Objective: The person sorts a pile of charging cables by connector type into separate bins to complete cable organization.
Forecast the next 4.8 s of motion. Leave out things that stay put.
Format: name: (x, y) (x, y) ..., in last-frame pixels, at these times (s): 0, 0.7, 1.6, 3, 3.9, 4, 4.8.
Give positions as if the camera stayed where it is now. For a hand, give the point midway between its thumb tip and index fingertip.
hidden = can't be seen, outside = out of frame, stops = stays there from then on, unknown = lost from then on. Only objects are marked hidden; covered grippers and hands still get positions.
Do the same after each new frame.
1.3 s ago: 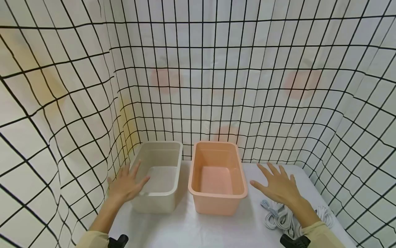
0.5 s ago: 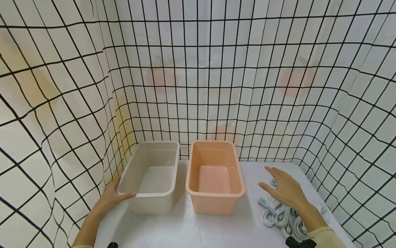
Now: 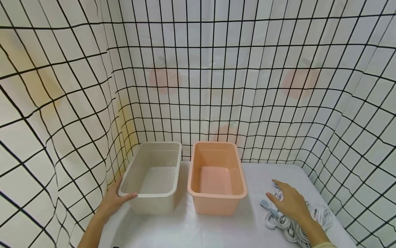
small light blue bundled cable: (269, 208) (269, 208) (270, 208) (271, 190) (269, 177) (268, 175) (253, 170)
right hand: (271, 186) (271, 202) (274, 209) (275, 190) (274, 178) (273, 176) (258, 170)

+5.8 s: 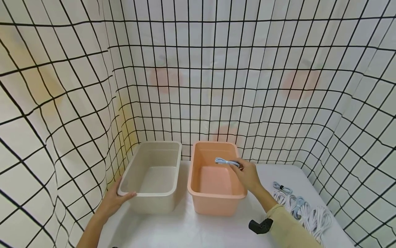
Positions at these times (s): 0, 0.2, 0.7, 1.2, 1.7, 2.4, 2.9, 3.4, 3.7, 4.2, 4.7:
small light blue bundled cable: (228, 163) (221, 160) (214, 157) (201, 151) (188, 148) (167, 169) stops
right hand: (232, 163) (226, 161) (217, 156) (204, 151) (193, 148) (174, 145) (177, 150) (176, 151) (179, 151) (184, 151) (189, 153)

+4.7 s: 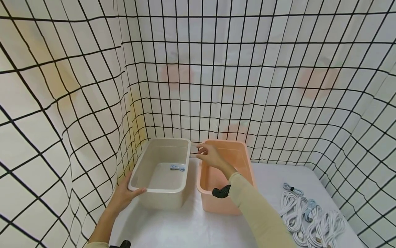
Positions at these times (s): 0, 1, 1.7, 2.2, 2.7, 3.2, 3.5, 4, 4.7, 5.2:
right hand: (199, 151) (214, 152) (221, 156) (227, 157) (233, 159) (240, 162) (248, 164) (256, 167) (270, 174) (289, 183)

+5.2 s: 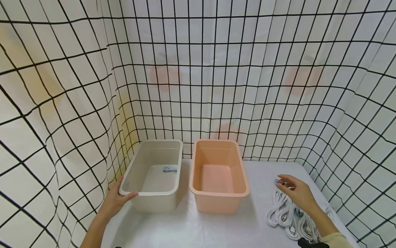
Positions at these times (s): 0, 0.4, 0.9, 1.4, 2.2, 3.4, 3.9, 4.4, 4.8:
small light blue bundled cable: (298, 211) (298, 211) (298, 211) (298, 211) (297, 199) (299, 197) (294, 199) stops
right hand: (279, 179) (289, 185) (298, 194) (300, 200) (303, 202) (306, 202) (303, 202) (299, 204) (300, 200)

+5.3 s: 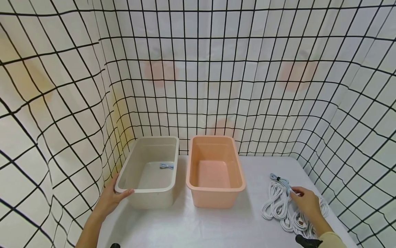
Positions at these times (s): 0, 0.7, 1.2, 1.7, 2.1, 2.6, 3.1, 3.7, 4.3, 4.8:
small light blue bundled cable: (290, 189) (284, 184) (280, 179) (273, 169) (268, 164) (260, 158) (256, 157) (241, 155) (226, 153) (213, 153)
right hand: (293, 190) (287, 184) (282, 178) (277, 171) (271, 165) (264, 159) (258, 158) (245, 156) (229, 155) (216, 154)

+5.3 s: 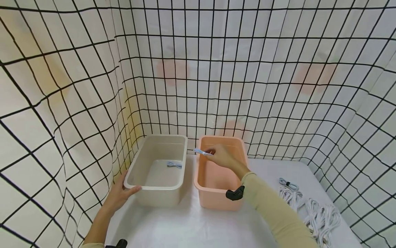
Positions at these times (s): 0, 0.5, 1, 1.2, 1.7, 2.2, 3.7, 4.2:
small light blue bundled cable: (203, 152) (189, 152) (179, 149) (173, 147) (158, 182) stops
right hand: (207, 154) (193, 154) (183, 151) (178, 148) (175, 145) (174, 148) (197, 146) (210, 144)

